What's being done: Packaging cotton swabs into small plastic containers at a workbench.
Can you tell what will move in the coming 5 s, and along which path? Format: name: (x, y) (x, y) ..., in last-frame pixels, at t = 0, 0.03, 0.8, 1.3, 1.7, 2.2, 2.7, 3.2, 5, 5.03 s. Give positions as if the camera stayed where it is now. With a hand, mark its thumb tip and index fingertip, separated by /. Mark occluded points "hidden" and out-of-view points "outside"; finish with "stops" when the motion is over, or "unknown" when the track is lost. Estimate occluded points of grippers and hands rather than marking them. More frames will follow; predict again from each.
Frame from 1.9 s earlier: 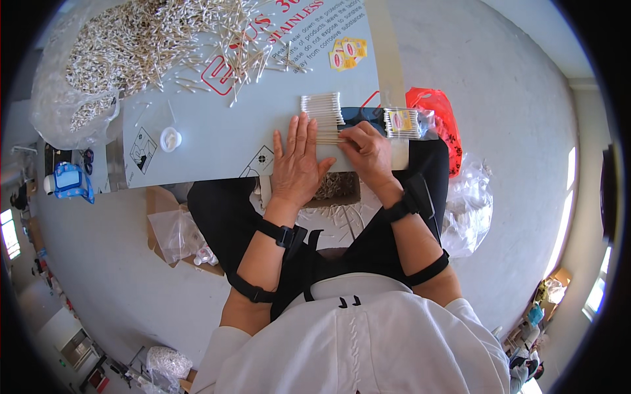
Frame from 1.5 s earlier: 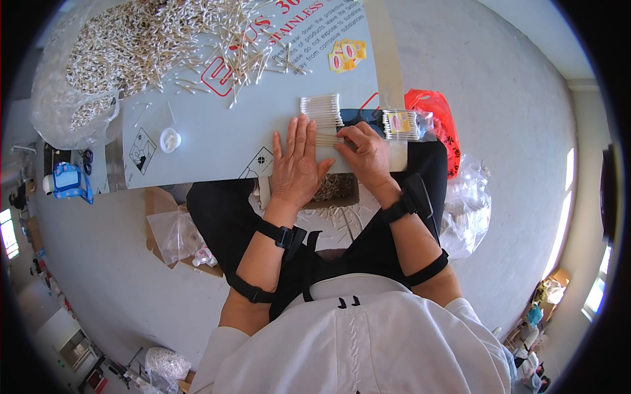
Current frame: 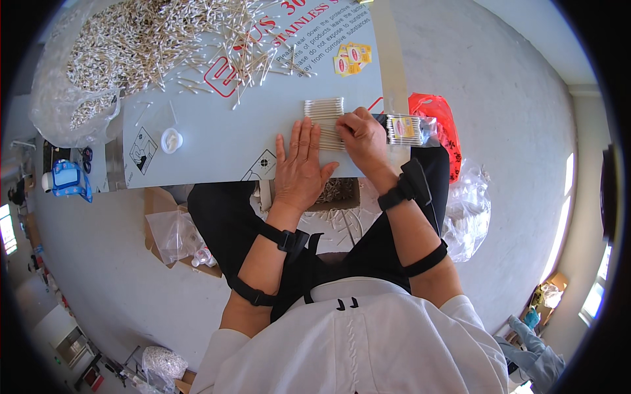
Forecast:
row of cotton swabs: (326, 135) (326, 136) (326, 135) (326, 136) (330, 137) (331, 138) (333, 136) (331, 135) (362, 128) (364, 129)
small bunch of cotton swabs: (323, 104) (323, 104) (323, 104) (323, 104) (323, 104) (323, 91) stops
right hand: (339, 126)/(340, 125) (339, 128)/(340, 127) (338, 114)/(339, 112) (338, 123)/(339, 122) (338, 123)/(339, 121) (344, 101)/(344, 91) (343, 136)/(347, 125) (339, 151)/(331, 124) (380, 118)/(385, 97) (379, 121)/(384, 98)

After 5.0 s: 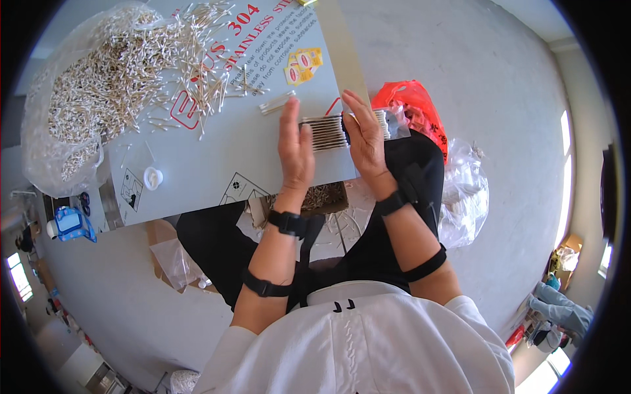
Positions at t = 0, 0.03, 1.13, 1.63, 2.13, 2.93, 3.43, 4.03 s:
row of cotton swabs: (324, 133) (327, 133) (341, 130) (347, 129) (341, 129) (352, 128) (359, 127) hidden
clear swab packet with yellow label: (383, 124) (383, 124) hidden hidden (364, 125) (363, 127) (371, 126) (378, 124)
left hand: (308, 126)/(297, 101) (317, 131)/(303, 103) (345, 153)/(331, 115) (359, 150)/(344, 112) (338, 129)/(324, 102) (336, 116)/(322, 98) (344, 120)/(327, 100) (255, 122)/(252, 106)

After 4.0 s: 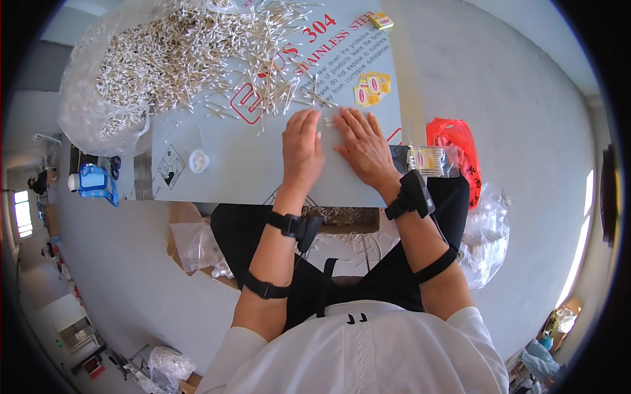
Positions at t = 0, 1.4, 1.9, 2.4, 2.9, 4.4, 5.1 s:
small bunch of cotton swabs: (328, 121) hidden (344, 161) (342, 161) hidden hidden hidden
left hand: (314, 132)/(315, 116) (320, 118)/(318, 117) (324, 151)/(323, 151) (316, 111)/(313, 109) (335, 150)/(331, 139) (291, 111)/(286, 111) (330, 129)/(331, 128)

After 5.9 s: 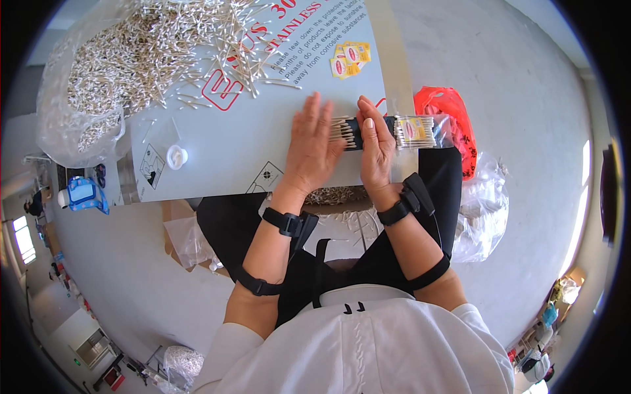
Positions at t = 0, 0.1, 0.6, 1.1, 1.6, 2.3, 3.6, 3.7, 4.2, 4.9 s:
left hand: (349, 146)/(333, 103) (331, 127)/(308, 94) (326, 124)/(323, 115) (328, 120)/(327, 118) (326, 108)/(326, 106) (318, 119)/(311, 100) (338, 145)/(341, 116) (321, 122)/(320, 98) (332, 109)/(331, 108) (346, 140)/(324, 104)

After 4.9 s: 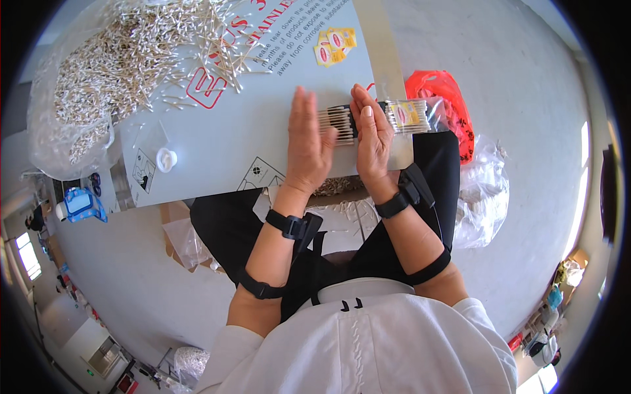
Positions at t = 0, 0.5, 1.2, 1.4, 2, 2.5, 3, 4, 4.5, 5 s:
left hand: (335, 130)/(310, 93) (307, 112)/(294, 86) (340, 163)/(314, 115) (348, 156)/(323, 107) stops
right hand: (367, 106)/(357, 89) (368, 99)/(358, 82) (359, 137)/(359, 133) (357, 138)/(356, 134) (356, 133)/(355, 129) (354, 131)/(354, 130) (353, 124)/(352, 121) (349, 142)/(348, 121) (353, 110)/(354, 90) (359, 104)/(353, 86)

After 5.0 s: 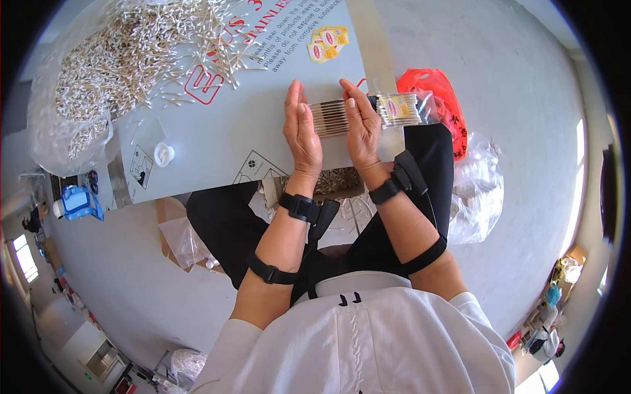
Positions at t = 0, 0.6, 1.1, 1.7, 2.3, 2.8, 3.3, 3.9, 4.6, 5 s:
row of cotton swabs: (328, 118) (348, 115) (352, 113) (372, 115) (377, 109) (372, 112) (371, 110) (364, 109) stops
clear swab packet with yellow label: (401, 109) (401, 109) (397, 107) (392, 110) (393, 110) (390, 111) stops
left hand: (318, 106)/(300, 81) (330, 101)/(316, 76) (361, 135)/(346, 96) (383, 136)/(371, 95) (378, 115)/(360, 82) (365, 100)/(351, 77) (371, 111)/(367, 98) (371, 133)/(372, 129) (351, 131)/(353, 132) (361, 128)/(363, 126)
right hand: (351, 98)/(345, 82) (371, 97)/(367, 81) (379, 120)/(390, 86) (381, 119)/(391, 87) (404, 108)/(412, 85) (406, 92)/(396, 86) stops

